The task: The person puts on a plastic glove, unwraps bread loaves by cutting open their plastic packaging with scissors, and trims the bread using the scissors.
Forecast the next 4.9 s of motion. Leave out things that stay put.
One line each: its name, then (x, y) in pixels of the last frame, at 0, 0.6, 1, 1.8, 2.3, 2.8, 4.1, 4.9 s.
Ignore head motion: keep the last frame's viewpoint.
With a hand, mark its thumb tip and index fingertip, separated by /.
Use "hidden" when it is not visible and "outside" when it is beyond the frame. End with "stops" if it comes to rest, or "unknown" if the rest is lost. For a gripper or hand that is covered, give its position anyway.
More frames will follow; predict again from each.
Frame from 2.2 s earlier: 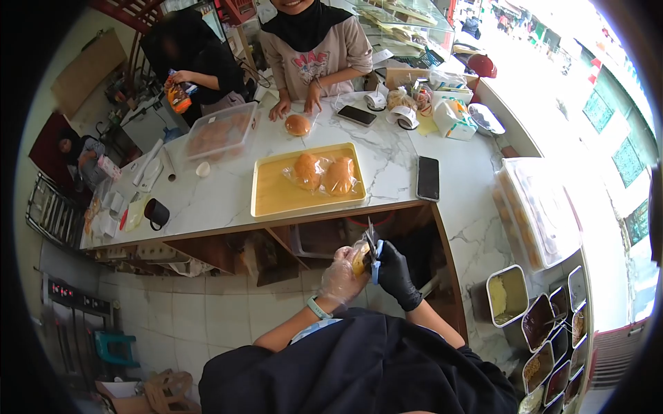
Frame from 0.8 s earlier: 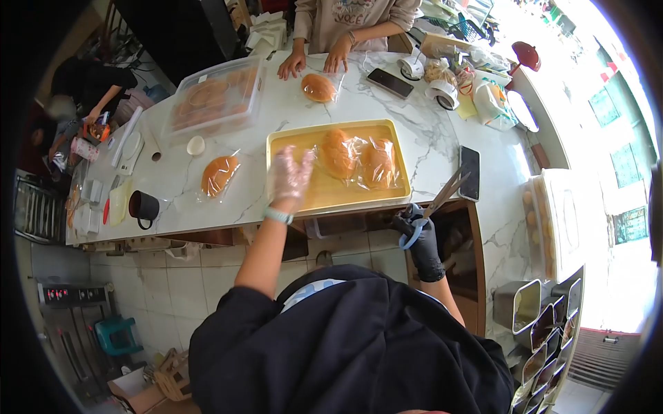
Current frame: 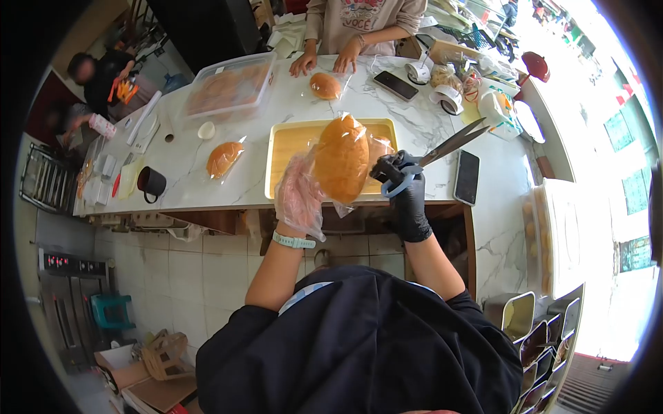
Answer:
blue-handled scissors: (423, 162) (407, 194) (368, 202) (401, 152) (420, 161) (420, 192) (445, 212) (431, 151)
oval bread roll: (342, 158) (325, 180) (321, 184) (318, 197) (323, 194) (344, 214) (383, 215) (347, 178)
clear plastic wrapper: (342, 162) (325, 181) (322, 184) (322, 187) (326, 186) (352, 211) (389, 214) (357, 179)
left hand: (293, 161)/(310, 148) (298, 174)/(329, 159) (301, 180)/(326, 166) (330, 237)/(333, 226) (338, 233)/(341, 227) (353, 230)/(355, 206) (360, 180)/(374, 185) (314, 138)/(330, 140)
right hand: (382, 162)/(387, 166) (360, 195)/(367, 167) (356, 202)/(366, 190) (391, 157)/(397, 156) (393, 170)/(395, 154) (391, 214)/(391, 208) (408, 236)/(413, 225) (387, 166)/(393, 148)

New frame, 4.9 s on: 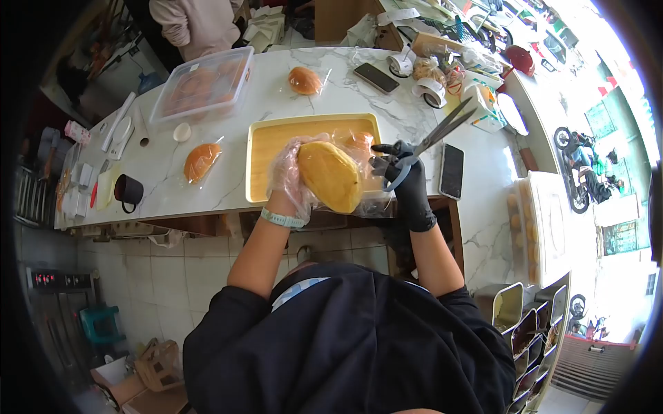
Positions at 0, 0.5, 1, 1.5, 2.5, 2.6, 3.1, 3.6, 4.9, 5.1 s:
blue-handled scissors: (420, 150) (342, 124) (341, 122) (294, 171) (348, 157) (347, 150) (356, 147) (382, 109) (451, 107) (455, 122)
oval bread roll: (330, 177) (311, 178) (305, 182) (292, 175) (269, 162) (268, 157) (289, 141) (299, 119) (279, 162) (274, 161)
clear plastic wrapper: (342, 179) (310, 176) (308, 184) (292, 183) (252, 180) (248, 173) (286, 145) (297, 125) (417, 93) (311, 87)
left hand: (297, 139)/(313, 139) (309, 167)/(299, 162) (283, 162)/(281, 153) (326, 199)/(318, 194) (266, 192)/(275, 174) (266, 184)/(274, 166) (284, 159)/(291, 144) (289, 140)/(292, 125) (266, 172)/(285, 163) (241, 157)/(277, 141)
right hand: (374, 166)/(379, 147) (318, 149)/(332, 144) (316, 154)/(328, 149) (304, 180)/(308, 170) (317, 170)/(322, 159) (314, 165)/(317, 160) (322, 148)/(331, 146) (346, 118)/(353, 114) (446, 114)/(452, 114) (444, 114)/(448, 112)

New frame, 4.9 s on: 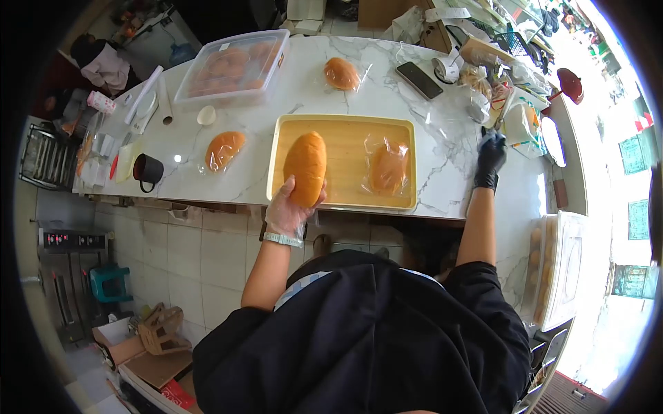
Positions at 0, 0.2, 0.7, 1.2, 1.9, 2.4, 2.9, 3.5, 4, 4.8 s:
blue-handled scissors: (495, 128) (498, 152) (359, 216) (355, 214) (351, 209) (348, 201) (346, 191) (346, 181) (350, 171) (357, 201)
oval bread roll: (305, 169) (298, 169) (295, 136) (296, 135) (300, 132) (306, 132) (306, 132) (310, 135) (317, 140) (297, 123)
clear plastic wrapper: (464, 117) (355, 102) stops
left hand: (289, 180)/(311, 169) (263, 162)/(304, 147) (263, 127)/(301, 111) (262, 127)/(299, 111) (268, 124)/(303, 107) (273, 121)/(311, 105) (274, 120)/(314, 105) (280, 121)/(321, 107) (291, 127)/(328, 112) (267, 111)/(301, 95)
right hand: (489, 134)/(494, 136) (488, 142)/(492, 140) (361, 246)/(365, 250) (358, 240)/(366, 248) (349, 235)/(352, 239) (341, 226)/(354, 234) (339, 215)/(343, 219) (339, 207)/(343, 214) (342, 198)/(345, 207) (366, 220)/(380, 221)

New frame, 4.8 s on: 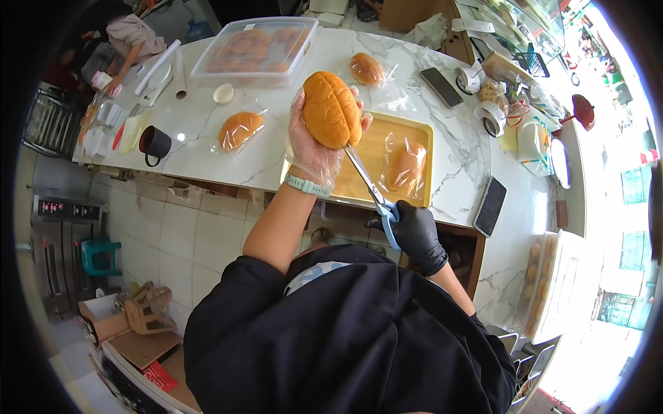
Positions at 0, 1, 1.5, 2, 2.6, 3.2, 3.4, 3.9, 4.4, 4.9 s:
blue-handled scissors: (377, 198) (371, 189) (366, 182) (365, 175) (355, 167) (351, 167) (366, 178) (376, 177) stops
oval bread roll: (331, 111) (338, 108) (342, 115) (341, 119) (334, 124) (331, 124) (322, 124) (324, 128) (330, 141) (330, 141)
left hand: (303, 94)/(339, 83) (308, 94)/(345, 79) (311, 102)/(349, 87) (300, 82)/(331, 62) (285, 101)/(329, 72) (295, 106)/(324, 77) (278, 94)/(318, 74) (284, 87)/(333, 74) (305, 97)/(348, 90) (311, 97)/(348, 92)
right hand: (384, 217)/(397, 219) (374, 208)/(385, 208) (367, 201)/(378, 203) (371, 200)/(383, 200) (352, 195)/(374, 192) (347, 194)/(366, 195) (365, 211)/(374, 211) (379, 211)/(385, 213) stops

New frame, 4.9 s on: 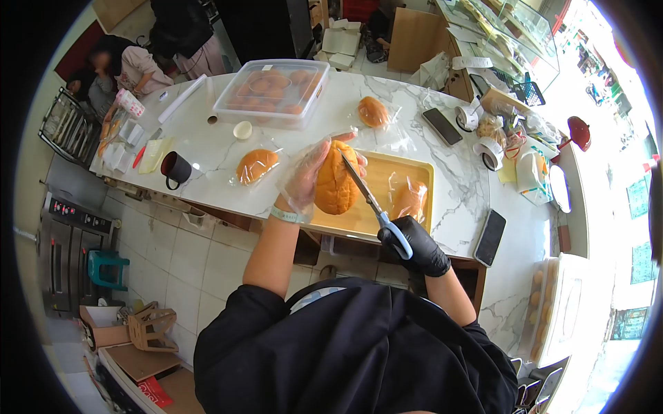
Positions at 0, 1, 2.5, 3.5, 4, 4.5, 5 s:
blue-handled scissors: (377, 209) (384, 226) (361, 223) (391, 228) (429, 232) (450, 229) (454, 225)
oval bread roll: (337, 178) (327, 168) (330, 175) (330, 184) stops
left hand: (321, 140)/(352, 135) (312, 146)/(331, 129) (304, 158)/(329, 147) (323, 159)/(336, 166) (313, 147)/(311, 142) (400, 202)/(387, 207) (401, 195)/(390, 184)
right hand: (379, 236)/(381, 242) (389, 247)/(392, 261) (363, 245)/(375, 245) (389, 251)/(392, 255) (422, 253)/(419, 259) (429, 240)/(433, 248) (434, 228)/(439, 238)

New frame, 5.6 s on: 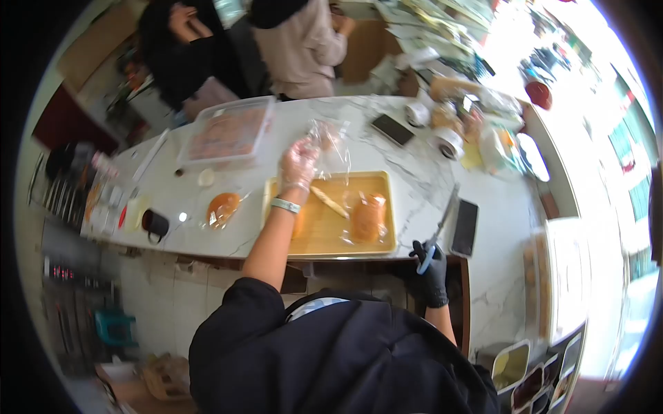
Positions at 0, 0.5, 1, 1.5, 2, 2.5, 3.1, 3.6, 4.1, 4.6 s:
blue-handled scissors: (434, 239) (463, 265) (442, 227) (393, 179) (363, 183) (331, 188) (323, 198) (396, 184) (400, 176) (377, 151)
wrapped bread roll: (368, 217) (368, 217) (365, 210) (316, 200) (294, 194) (260, 199) (289, 221) (317, 203) (346, 222) (337, 204)
clear plastic wrapper: (329, 151) (417, 167) stops
left hand: (315, 152)/(310, 140) (405, 138)/(386, 120) (355, 186)/(354, 190) (293, 180)/(308, 179) (272, 179)/(277, 180) (210, 206)/(203, 195) (233, 211)/(238, 199) (289, 176)/(290, 174) (312, 195)/(318, 194) (327, 236)/(334, 235)
right hand: (414, 244)/(419, 253) (443, 270)/(445, 277) (417, 236)/(424, 241) (349, 204)/(351, 198) (319, 209)/(325, 204) (302, 207)/(305, 206) (292, 229)/(293, 221) (352, 196)/(362, 193) (364, 193)/(374, 193) (350, 174)/(353, 171)

